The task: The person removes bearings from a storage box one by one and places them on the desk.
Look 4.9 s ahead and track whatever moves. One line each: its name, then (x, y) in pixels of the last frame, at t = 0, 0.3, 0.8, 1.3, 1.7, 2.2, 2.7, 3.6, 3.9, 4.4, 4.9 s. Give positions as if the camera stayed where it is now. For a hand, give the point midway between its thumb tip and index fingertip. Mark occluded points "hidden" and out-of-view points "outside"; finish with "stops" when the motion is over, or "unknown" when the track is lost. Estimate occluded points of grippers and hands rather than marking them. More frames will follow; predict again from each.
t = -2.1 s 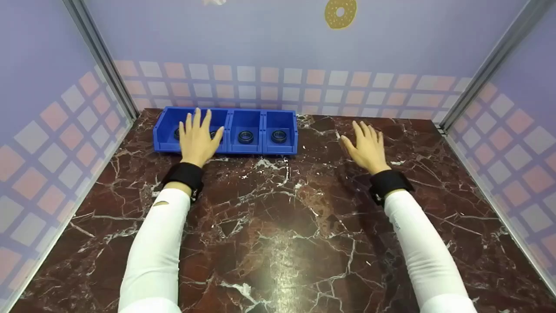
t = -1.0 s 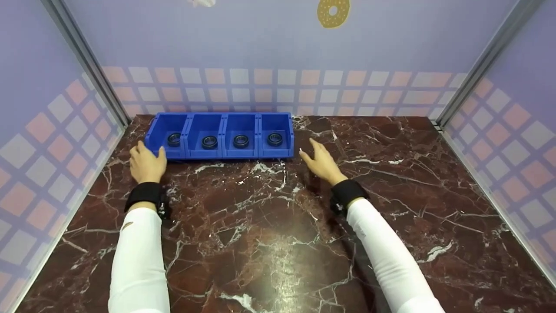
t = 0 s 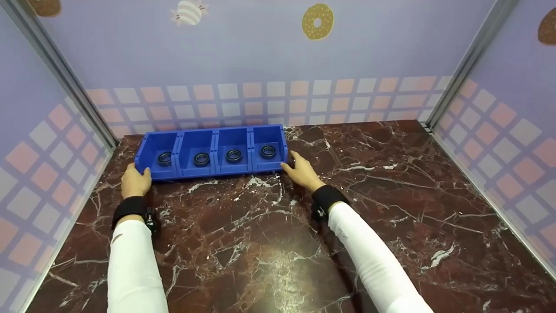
blue four-compartment storage box: (213, 153) (213, 152) (212, 152) (213, 152) (214, 154) (218, 156) (225, 159) (239, 164) (245, 166) (254, 169) (264, 171)
black ring bearing: (268, 152) (268, 152) (268, 152) (268, 152) (269, 152) (273, 154) (279, 158) (293, 163) (299, 165) (308, 167) (317, 169)
black ring bearing: (234, 156) (234, 156) (234, 156) (234, 156) (235, 156) (238, 159) (244, 162) (258, 167) (264, 169) (272, 172) (281, 174)
left hand: (136, 162) (136, 160) (137, 159) (136, 160) (137, 160) (140, 162) (145, 166) (159, 172) (164, 173) (174, 176) (184, 179)
right hand: (283, 154) (282, 153) (281, 151) (282, 151) (283, 151) (288, 154) (295, 157) (311, 161) (318, 164) (328, 166) (338, 168)

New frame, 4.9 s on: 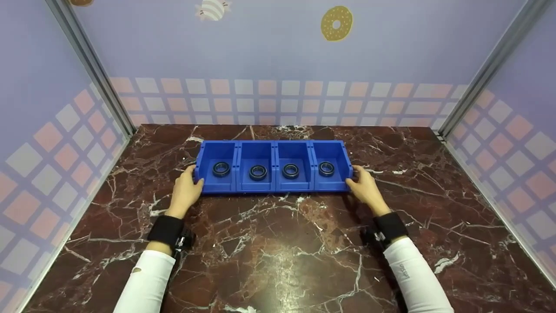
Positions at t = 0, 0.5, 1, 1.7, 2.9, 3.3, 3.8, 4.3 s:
blue four-compartment storage box: (274, 167) (282, 169) (288, 173) (294, 177) stops
black ring bearing: (326, 169) (334, 172) (341, 176) (347, 179) stops
black ring bearing: (290, 171) (297, 174) (304, 177) (309, 181) stops
left hand: (196, 169) (204, 171) (210, 175) (214, 179) stops
right hand: (347, 169) (356, 174) (362, 177) (369, 181) (369, 178) (370, 172) (359, 168) (346, 173)

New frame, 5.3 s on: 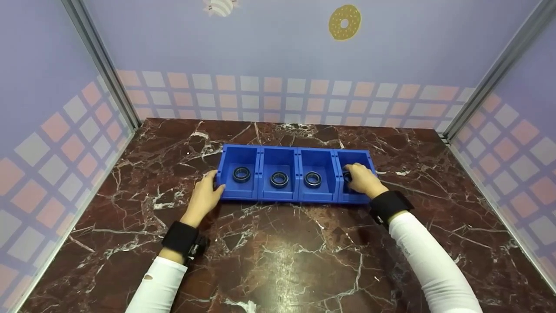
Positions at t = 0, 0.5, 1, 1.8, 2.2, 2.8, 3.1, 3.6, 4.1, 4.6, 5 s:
black ring bearing: (348, 177) (347, 177) (347, 177) (347, 176) (348, 177) (348, 174) (349, 172) (351, 170) (353, 167) (355, 163) (357, 160)
right hand: (344, 173) (343, 174) (343, 176) (342, 177) (342, 177) (342, 175) (342, 171) (343, 169) (344, 166) (347, 164) (347, 159)

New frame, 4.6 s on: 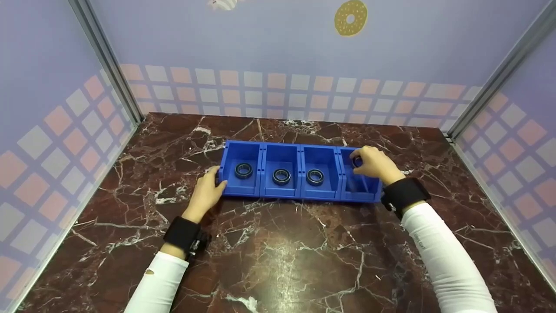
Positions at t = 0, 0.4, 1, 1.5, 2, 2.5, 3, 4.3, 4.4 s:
black ring bearing: (358, 161) (360, 158) (362, 158) (364, 163) (366, 168) (367, 176) (369, 185) (369, 216) (369, 218)
right hand: (350, 162) (350, 157) (353, 158) (355, 162) (356, 166) (357, 174) (358, 183) (358, 213) (357, 215)

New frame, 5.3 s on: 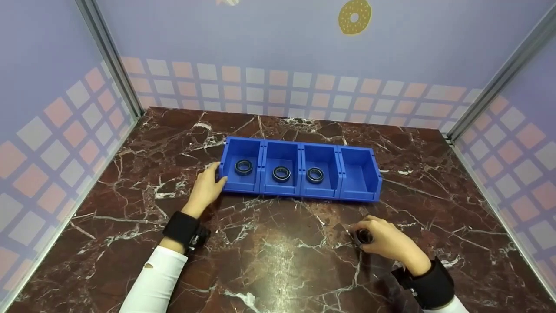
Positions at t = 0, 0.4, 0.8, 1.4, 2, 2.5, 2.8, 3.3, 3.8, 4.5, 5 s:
right hand: (352, 234) (353, 239) (353, 240) (352, 240) (352, 239) (351, 240) (351, 239) (352, 239) (352, 236) (353, 219) (348, 206)

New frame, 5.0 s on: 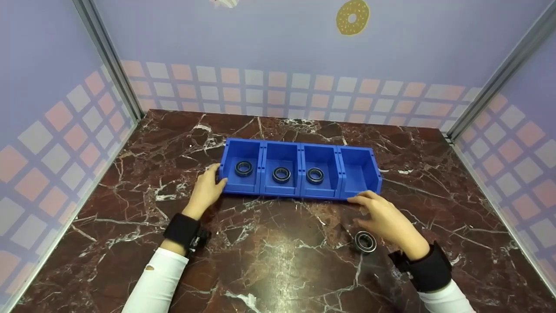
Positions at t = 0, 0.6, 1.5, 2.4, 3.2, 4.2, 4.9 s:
right hand: (348, 206) (341, 192) (330, 176) (318, 166) (312, 165) (308, 167) (308, 171)

